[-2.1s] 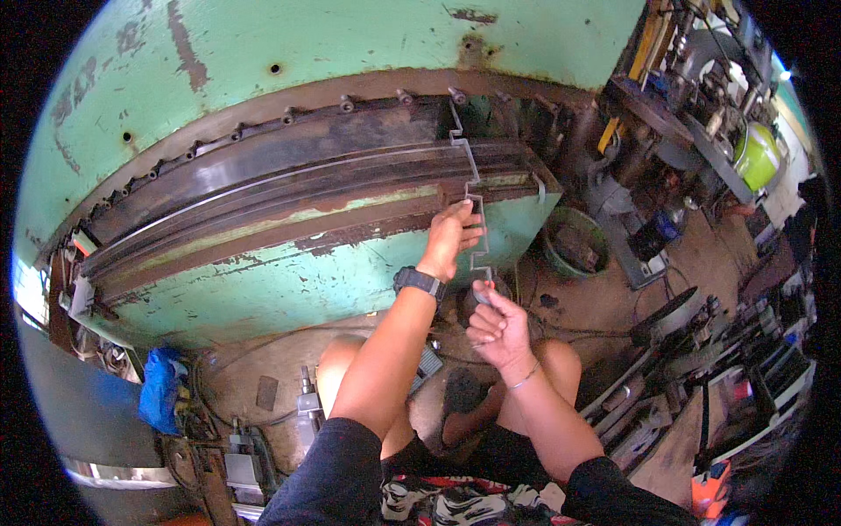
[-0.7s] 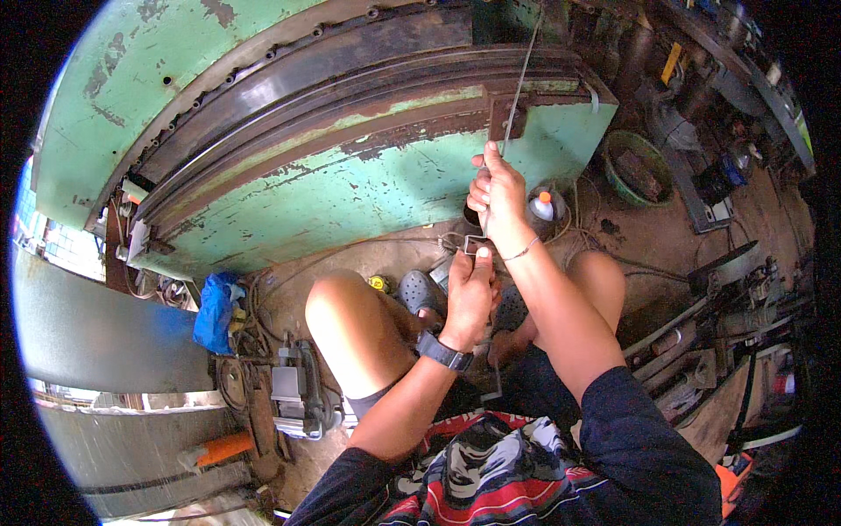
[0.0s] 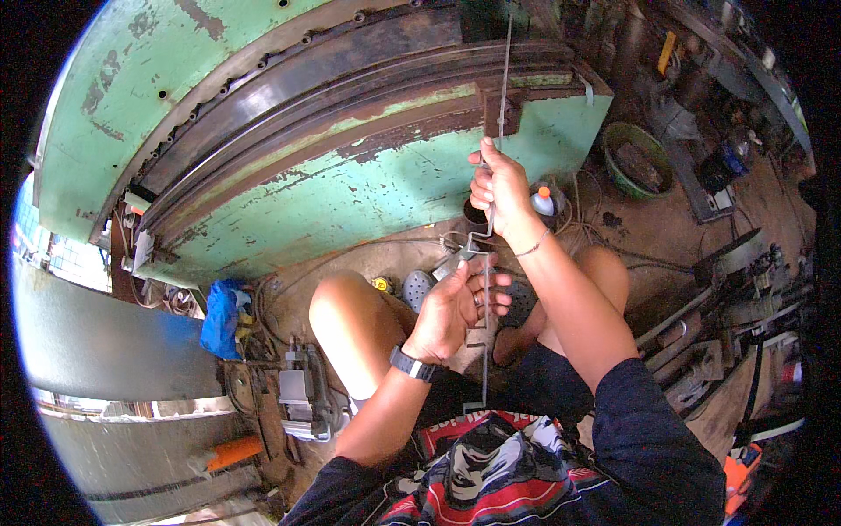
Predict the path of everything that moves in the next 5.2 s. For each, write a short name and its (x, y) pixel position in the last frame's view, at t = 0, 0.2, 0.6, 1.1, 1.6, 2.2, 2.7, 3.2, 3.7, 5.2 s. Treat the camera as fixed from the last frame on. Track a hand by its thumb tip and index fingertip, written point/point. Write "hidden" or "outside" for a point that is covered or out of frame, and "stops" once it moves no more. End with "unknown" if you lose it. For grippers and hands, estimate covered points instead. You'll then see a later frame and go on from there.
long bent metal strip: (491, 217) (489, 220) (490, 226) (483, 220) (482, 232) (481, 263) (477, 258) (493, 244) (504, 242) (486, 197)
left hand: (461, 259)/(496, 260) (477, 273)/(498, 269) (444, 289)/(486, 303) (437, 287)/(478, 328) (450, 312)/(489, 344) (467, 312)/(493, 353) (454, 311)/(490, 339) (485, 330)/(525, 354) (453, 164)/(463, 167) (475, 132)/(505, 162)
right hand: (489, 138)/(472, 160) (488, 142)/(470, 164) (490, 148)/(474, 164) (484, 147)/(468, 160) (496, 158)/(470, 175) (474, 204)/(458, 242) (465, 202)/(452, 232) (502, 197)/(477, 203) (524, 199)/(489, 202) (518, 251)/(478, 254)

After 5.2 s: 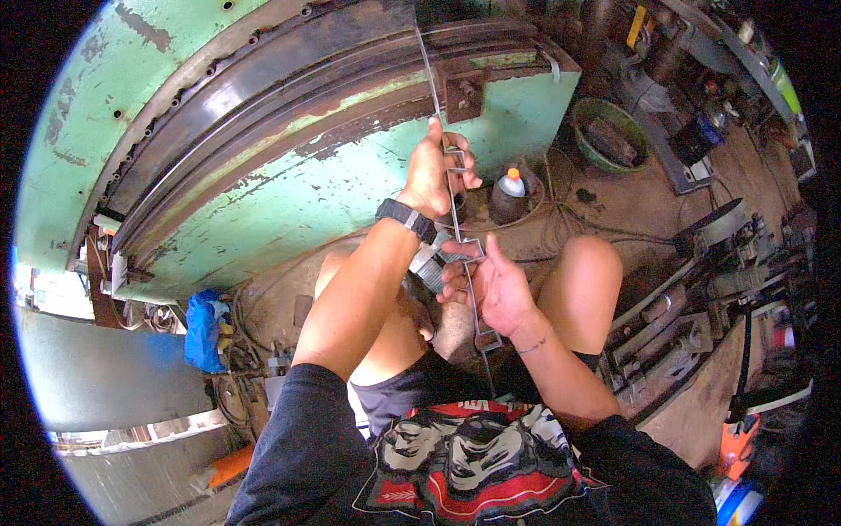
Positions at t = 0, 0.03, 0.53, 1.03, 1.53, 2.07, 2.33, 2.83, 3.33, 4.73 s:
long bent metal strip: (451, 184) (451, 186) (456, 180) (477, 179) (479, 177) (484, 188) (483, 181) (468, 175) (477, 170) (475, 169)
left hand: (435, 118)/(469, 147) (436, 121)/(469, 148) (437, 113)/(478, 135) (441, 105)/(484, 128) (445, 109)/(492, 130) (461, 156)/(476, 155) (471, 167)/(485, 172) (467, 172)/(478, 177) (476, 166)/(486, 170) (469, 162)/(473, 140)
right hand: (488, 237)/(446, 244) (486, 243)/(449, 245) (491, 276)/(470, 267) (528, 301)/(498, 298) (506, 311)/(488, 303) (505, 290)/(481, 299) (499, 264)/(459, 280) (520, 396)/(523, 365) (390, 505)/(434, 441) (600, 189)/(605, 143)

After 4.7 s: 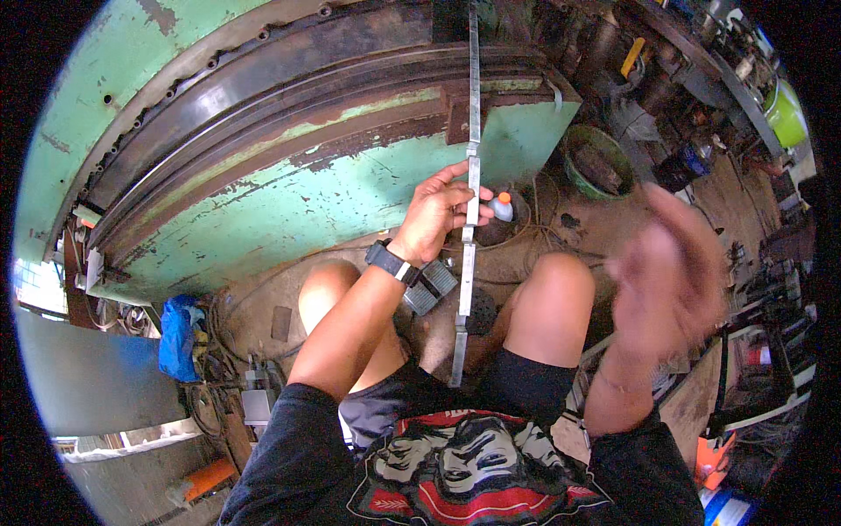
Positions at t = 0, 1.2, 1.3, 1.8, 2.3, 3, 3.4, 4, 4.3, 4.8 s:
long bent metal strip: (473, 197) (462, 200) (467, 197) (465, 198) (494, 207) (497, 211) (505, 211) (505, 208) (508, 197) (506, 191)
left hand: (469, 190)/(472, 167) (464, 187)/(477, 181) (468, 186)/(482, 180) (460, 188)/(478, 178) (490, 206)/(493, 198) (477, 204)/(488, 192) (496, 232)/(497, 196) (499, 224)/(499, 194) (504, 217)/(501, 183) (503, 205)/(503, 176)
right hand: (617, 240)/(623, 195) (462, 337)/(467, 327) (457, 345)/(460, 337) (452, 348)/(451, 339) (456, 346)/(458, 345) (514, 268)/(478, 275) (514, 274)/(489, 271) (514, 334)/(498, 287) (513, 324)/(505, 280) (510, 321)/(503, 284)

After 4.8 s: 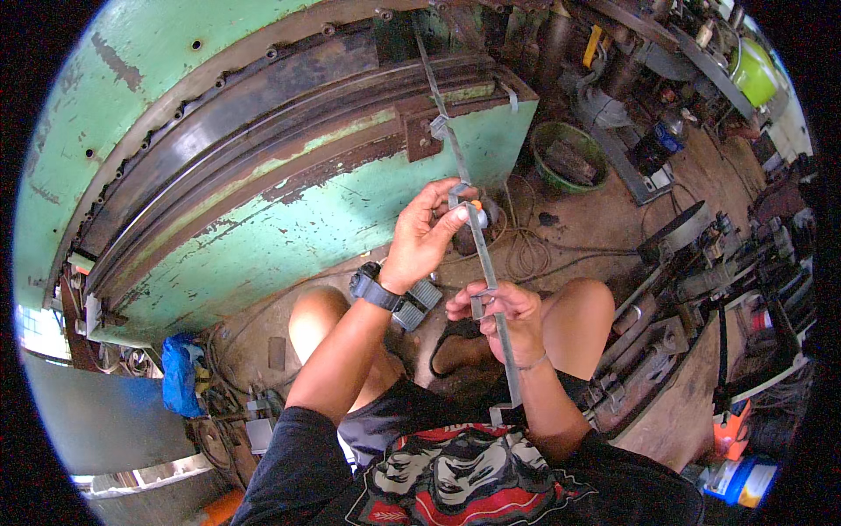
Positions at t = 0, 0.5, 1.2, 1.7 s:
long bent metal strip: (464, 199) (458, 197) (457, 208) (475, 178)
left hand: (464, 212)/(462, 184) (460, 208)/(456, 179) (448, 218)/(441, 213) (488, 284)/(490, 246)
right hand: (481, 324)/(471, 289) (474, 313)/(462, 269) (475, 325)/(474, 306) (513, 282)/(506, 283)

